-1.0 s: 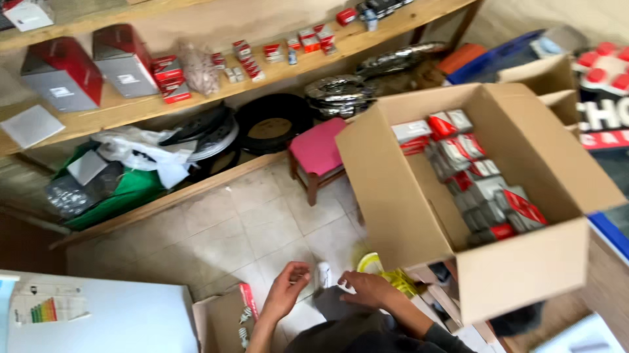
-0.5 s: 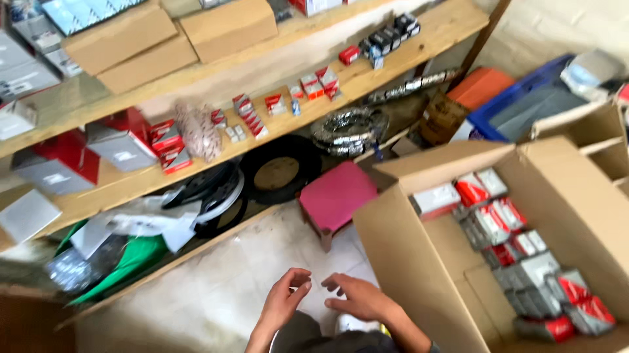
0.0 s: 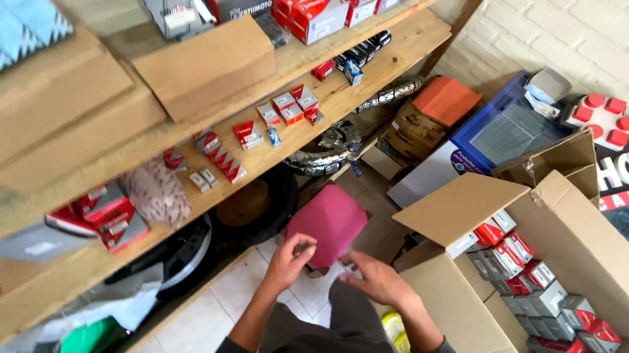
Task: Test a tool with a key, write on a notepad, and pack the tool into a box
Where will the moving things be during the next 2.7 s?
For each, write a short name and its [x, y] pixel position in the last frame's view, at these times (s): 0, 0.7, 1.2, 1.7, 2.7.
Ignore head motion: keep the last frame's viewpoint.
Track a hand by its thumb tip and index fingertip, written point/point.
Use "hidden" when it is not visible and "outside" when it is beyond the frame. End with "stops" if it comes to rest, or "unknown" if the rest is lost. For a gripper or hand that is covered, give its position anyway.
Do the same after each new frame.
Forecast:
red and gray product box: [320, 18] [320, 18] [320, 18] [320, 18] [376, 37]
left hand: [312, 249]/[315, 245] [349, 88]/[349, 83] [302, 64]/[300, 34] [312, 64]/[297, 41] outside
right hand: [340, 279]/[340, 264] [351, 133]/[353, 127] [386, 14]/[375, 24] outside/[376, 15] [387, 33]/[410, 2]

